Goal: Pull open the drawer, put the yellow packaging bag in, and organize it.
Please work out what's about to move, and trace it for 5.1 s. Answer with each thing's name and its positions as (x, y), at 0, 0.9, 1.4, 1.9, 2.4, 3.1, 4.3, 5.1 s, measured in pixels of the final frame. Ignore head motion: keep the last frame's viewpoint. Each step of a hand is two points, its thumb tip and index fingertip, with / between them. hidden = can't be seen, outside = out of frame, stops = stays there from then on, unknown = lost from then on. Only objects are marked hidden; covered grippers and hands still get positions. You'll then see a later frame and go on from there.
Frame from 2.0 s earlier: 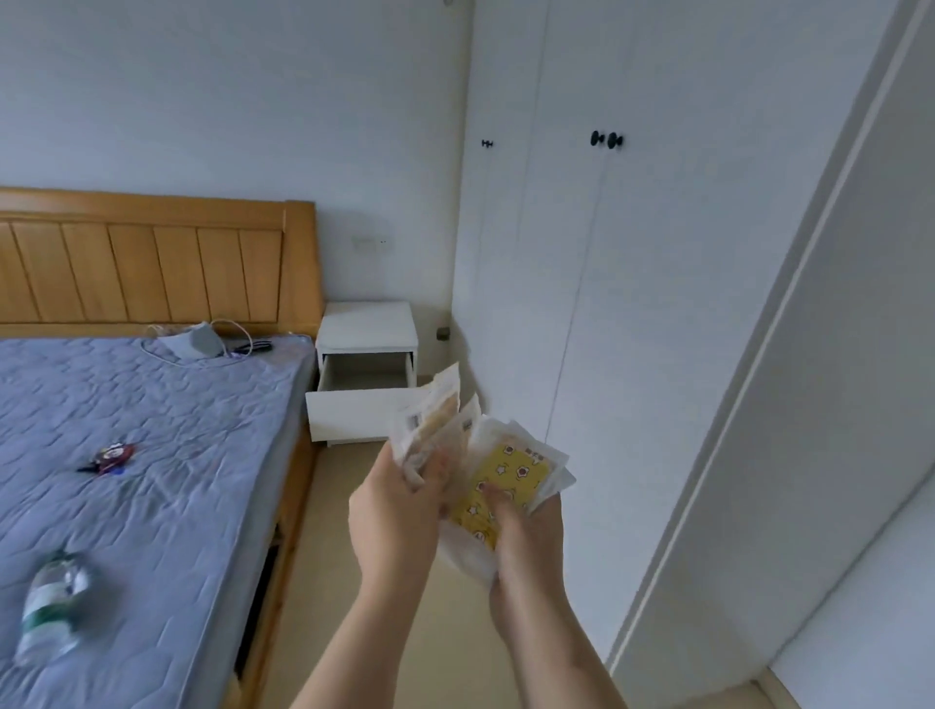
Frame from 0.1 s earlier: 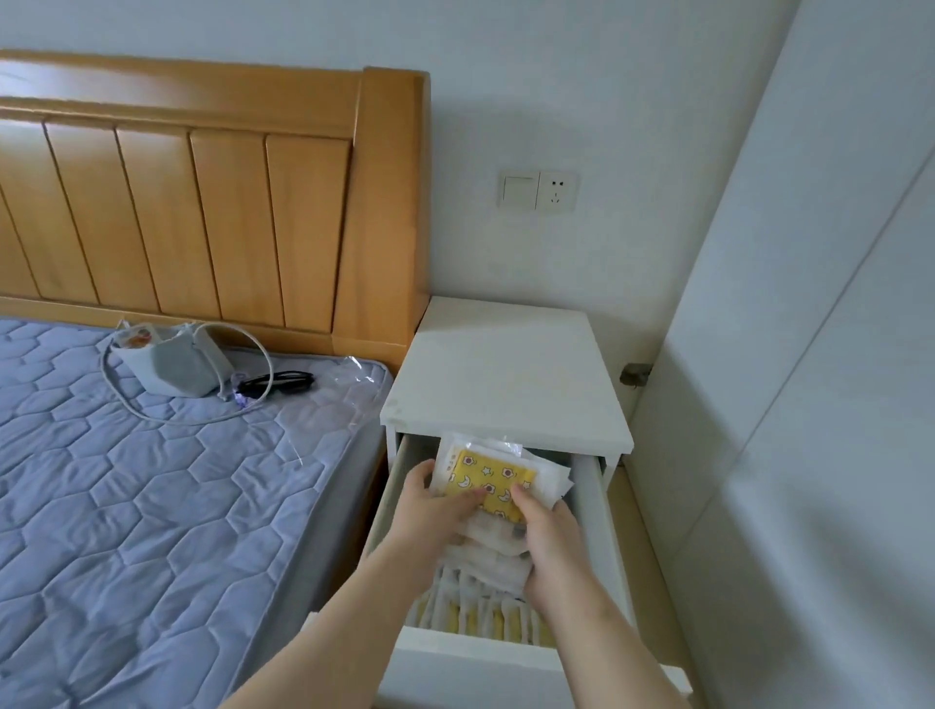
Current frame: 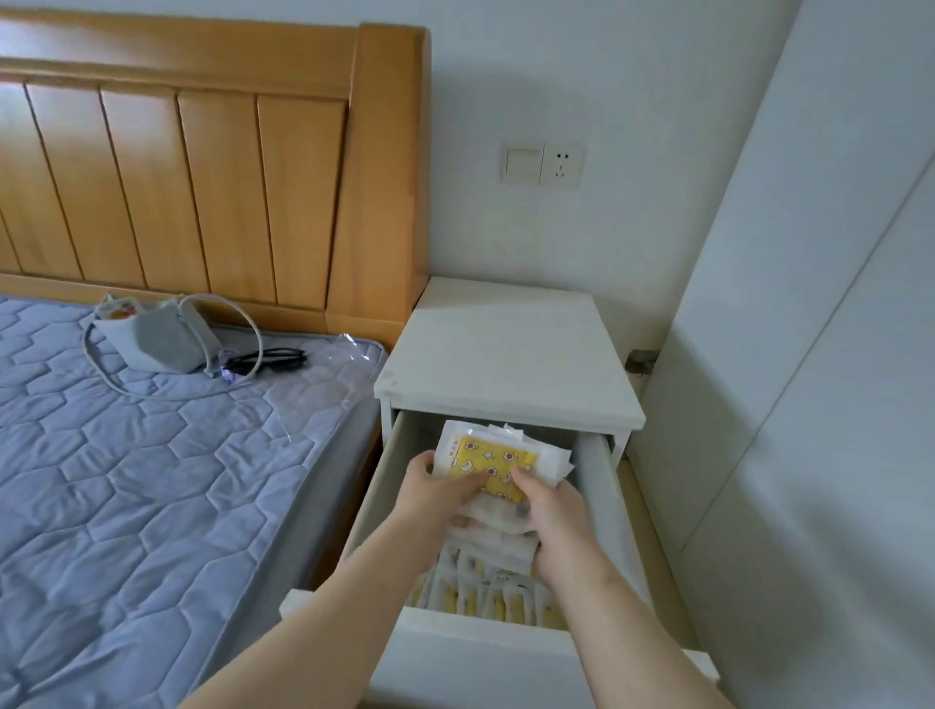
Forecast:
bunch of yellow and white packets: (497, 479) (515, 533) (521, 531) (522, 537) (530, 551) (532, 564) stops
left hand: (495, 474)/(465, 460) (516, 520)/(507, 523) (519, 535)/(512, 523) (517, 534)/(515, 529) (511, 553)/(524, 544) (515, 549)/(517, 539) (506, 533)/(509, 518) (534, 574)/(530, 520)
right hand: (508, 464)/(517, 468) (519, 520)/(527, 522) (538, 518)/(541, 521) (543, 531)/(545, 536) (558, 556)/(562, 547) (564, 564)/(559, 566) (538, 554)/(538, 533) (528, 592)/(536, 539)

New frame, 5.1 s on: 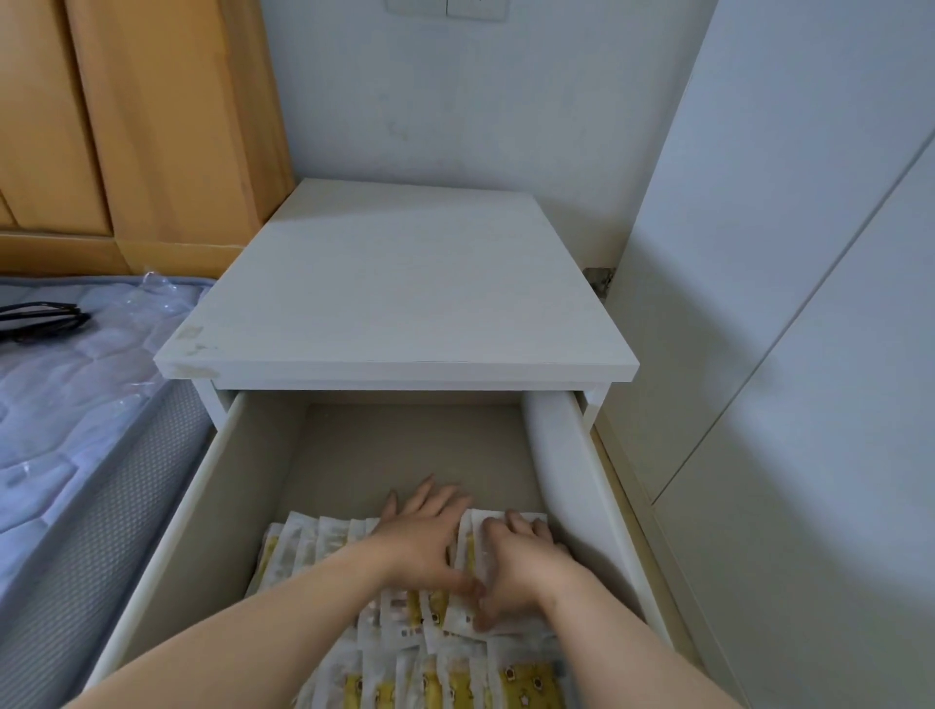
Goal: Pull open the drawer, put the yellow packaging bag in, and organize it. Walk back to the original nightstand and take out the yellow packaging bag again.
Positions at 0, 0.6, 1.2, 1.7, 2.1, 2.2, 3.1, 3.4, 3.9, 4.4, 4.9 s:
bunch of yellow and white packets: (470, 576) (454, 593) (448, 589) (449, 593) (459, 593) (456, 591) (421, 682) (421, 682) (421, 682) (421, 682) hidden
left hand: (484, 583)/(471, 488) (447, 636)/(450, 507) (449, 563)/(437, 498) (427, 512)/(443, 513) (432, 517)/(449, 522) (428, 517)/(448, 519) (351, 539)/(386, 506) (300, 565)/(332, 531) (337, 575)/(364, 545) (416, 107)/(449, 124) unknown
right hand: (475, 617)/(483, 517) (443, 567)/(475, 494) (460, 533)/(476, 502) (460, 562)/(475, 514) (475, 559)/(482, 518) (478, 560)/(485, 523) (422, 569)/(440, 537) (411, 574)/(420, 560) (390, 577)/(397, 549) (623, 93)/(587, 122) unknown

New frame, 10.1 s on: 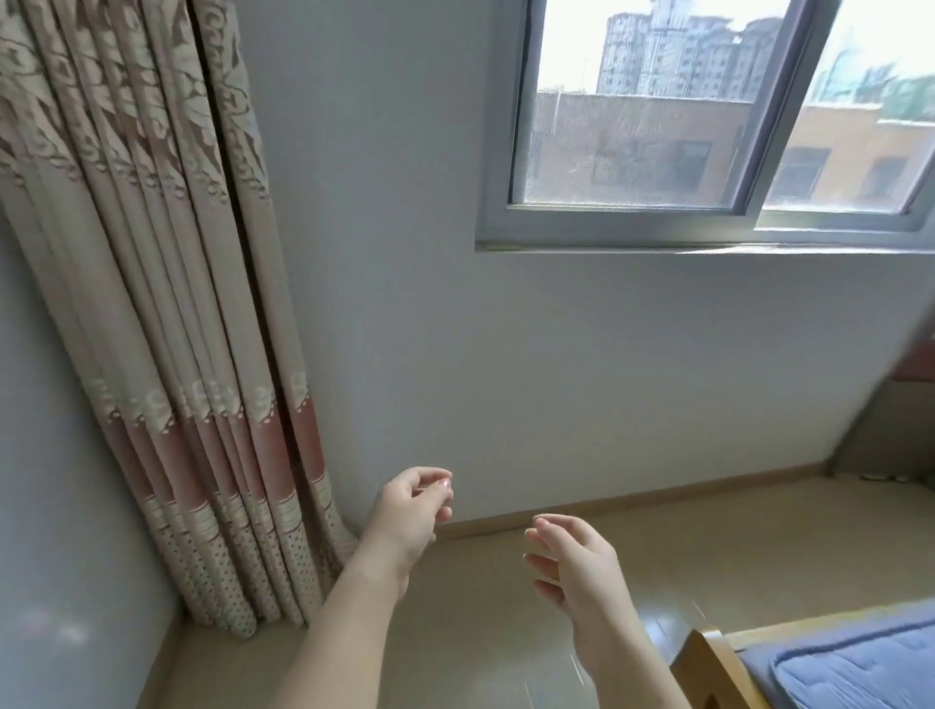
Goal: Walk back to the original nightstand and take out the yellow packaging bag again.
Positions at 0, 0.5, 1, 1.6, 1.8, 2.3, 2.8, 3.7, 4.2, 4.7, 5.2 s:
left hand: (442, 479)/(457, 475) (533, 343)/(541, 341) (677, 305)/(684, 304) (829, 284)/(838, 281) (876, 293)/(885, 292) outside outside outside outside outside outside
right hand: (538, 524)/(527, 519) (580, 368)/(574, 364) (709, 326)/(705, 324) (856, 299)/(853, 297) (910, 312)/(909, 307) outside outside outside outside outside outside

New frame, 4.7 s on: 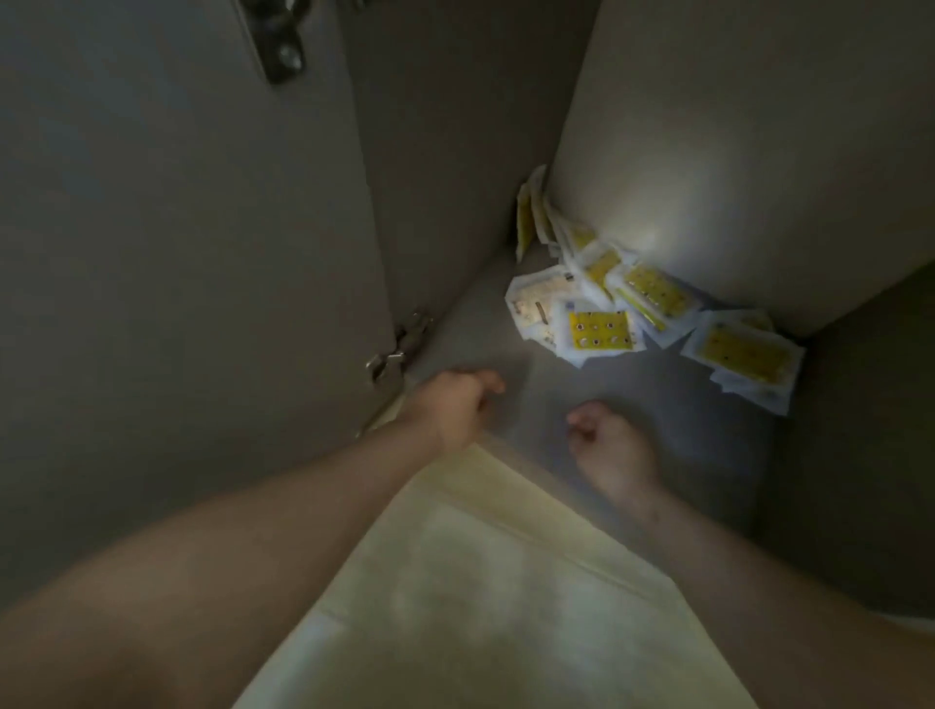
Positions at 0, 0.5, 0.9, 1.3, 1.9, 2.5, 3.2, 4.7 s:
bunch of yellow and white packets: (742, 355) (732, 361) (647, 349) (602, 378) (598, 363) (592, 403) (553, 426) (512, 491)
left hand: (486, 403)/(504, 385) (526, 388)/(534, 347) (520, 403)/(531, 349) (529, 414)/(540, 353) (529, 403)/(533, 360) (520, 387)/(526, 364) (484, 418)/(501, 371) (519, 481)/(502, 440)
right hand: (569, 432)/(562, 423) (661, 364)/(697, 335) (593, 382)/(624, 343) (609, 360)/(628, 330) (567, 344)/(595, 304) (592, 352)/(618, 319) (526, 441)/(556, 407) (527, 479)/(550, 465)

